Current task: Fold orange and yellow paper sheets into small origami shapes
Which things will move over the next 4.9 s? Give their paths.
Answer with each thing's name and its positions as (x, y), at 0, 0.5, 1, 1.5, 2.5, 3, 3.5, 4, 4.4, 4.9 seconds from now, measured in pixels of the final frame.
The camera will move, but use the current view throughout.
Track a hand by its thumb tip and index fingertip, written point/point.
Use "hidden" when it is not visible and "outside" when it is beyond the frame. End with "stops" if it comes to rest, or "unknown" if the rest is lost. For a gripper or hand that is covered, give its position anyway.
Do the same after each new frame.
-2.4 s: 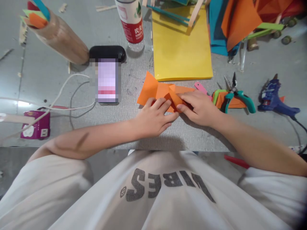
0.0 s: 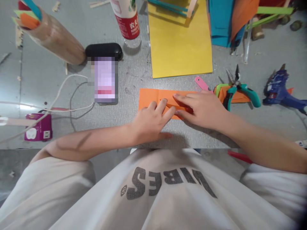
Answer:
left hand: (168, 133)/(171, 109) (168, 132)/(168, 104) (169, 111)/(168, 104) (166, 105)/(165, 107) (163, 99)/(162, 102) (158, 96)/(159, 98) (167, 120)/(169, 104) (167, 123)/(172, 107) (166, 123)/(169, 104) (166, 123)/(169, 104)
right hand: (173, 110)/(172, 100) (176, 112)/(172, 102) (177, 112)/(172, 107) (178, 111)/(175, 105) (174, 109)/(173, 102) (174, 108)/(174, 102) (175, 108)/(172, 100) (173, 107)/(172, 91) (176, 108)/(174, 94) (174, 88)/(182, 95)

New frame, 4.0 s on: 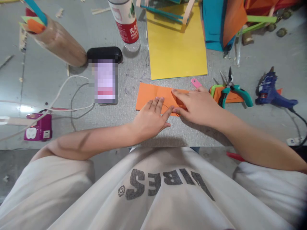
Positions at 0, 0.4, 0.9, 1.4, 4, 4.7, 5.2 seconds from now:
orange origami paper: (167, 100) (168, 100) (167, 100) (167, 100) (183, 102) (181, 104) (181, 104)
right hand: (171, 107)/(170, 92) (174, 109)/(172, 95) (172, 89)/(179, 96) (174, 112)/(180, 102) (176, 120)/(166, 125) (178, 121)/(173, 120) (178, 115)/(179, 114)

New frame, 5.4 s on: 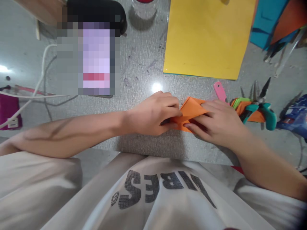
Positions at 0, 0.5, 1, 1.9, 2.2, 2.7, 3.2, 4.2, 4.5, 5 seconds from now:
orange origami paper: (193, 112) (196, 115) (190, 114) (191, 113) (192, 113) (189, 112) (188, 112) (188, 114) (188, 115) (194, 128)
left hand: (177, 120)/(173, 121) (176, 119)/(173, 119) (177, 120)/(173, 118) (173, 117)/(171, 116) (172, 116)/(172, 115) (173, 116)/(171, 114) (176, 112)/(168, 113) (169, 117)/(173, 107) (167, 118)/(173, 107) (176, 122)/(170, 109)
right hand: (185, 123)/(188, 120) (190, 119)/(197, 105) (183, 115)/(181, 112) (181, 117)/(181, 104) (179, 118)/(185, 97) (181, 115)/(185, 109) (180, 114)/(177, 110) (181, 109)/(187, 108) (182, 109)/(186, 107) (181, 120)/(185, 109)

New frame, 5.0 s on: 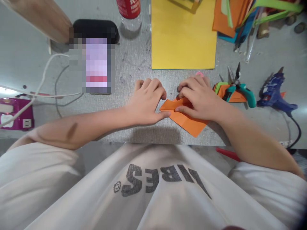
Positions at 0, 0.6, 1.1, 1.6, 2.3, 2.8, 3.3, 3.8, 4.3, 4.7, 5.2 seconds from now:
orange origami paper: (185, 115) (183, 116) (182, 116) (182, 118) (181, 116) (179, 115) (179, 114) (179, 109) (180, 104) (182, 102) (186, 98)
left hand: (169, 111)/(163, 101) (173, 107)/(170, 101) (174, 101)/(175, 103) (177, 100)/(174, 103) (176, 97)/(170, 102) (174, 100)/(170, 101) (170, 104)/(170, 99) (168, 100)/(167, 96) (167, 94)/(164, 90) (170, 85)/(158, 93) (175, 87)/(159, 97)
right hand: (172, 108)/(176, 100) (180, 103)/(177, 106) (175, 104)/(173, 104) (174, 103)/(172, 103) (178, 104)/(175, 95) (174, 110)/(173, 94) (176, 106)/(172, 91) (174, 107)/(174, 85) (182, 102)/(183, 82) (183, 104)/(185, 83) (186, 99)/(190, 76)

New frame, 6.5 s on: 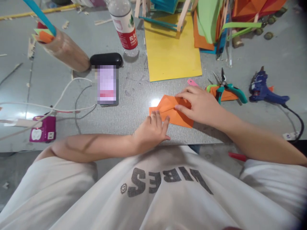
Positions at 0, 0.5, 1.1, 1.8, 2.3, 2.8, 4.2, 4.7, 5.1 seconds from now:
orange origami paper: (173, 111) (169, 109) (171, 110) (172, 108) (172, 104) (168, 98) stops
left hand: (169, 137)/(167, 116) (169, 136)/(159, 114) (170, 116)/(168, 109) (168, 120)/(173, 102) (167, 118)/(170, 114) (169, 131)/(171, 111) (169, 130)/(172, 112) stops
right hand: (175, 106)/(173, 101) (179, 107)/(178, 107) (179, 107)/(177, 112) (174, 105)/(181, 100) (180, 99)/(187, 104) (175, 113)/(190, 112) (174, 114)/(186, 115) (173, 112)/(182, 113) (170, 108)/(164, 106)

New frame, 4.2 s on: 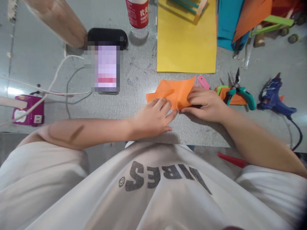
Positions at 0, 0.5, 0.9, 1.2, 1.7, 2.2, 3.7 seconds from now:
left hand: (169, 127)/(175, 109) (169, 127)/(177, 110) (170, 127)/(178, 110) (170, 126)/(178, 111) (171, 128)/(179, 111) (171, 127)/(182, 109) (171, 125)/(178, 110)
right hand: (178, 111)/(190, 114) (178, 110)/(186, 112) (175, 104)/(168, 102) (175, 103)/(170, 100) (178, 103)/(177, 104) (184, 99)/(198, 106) (176, 101)/(172, 101)

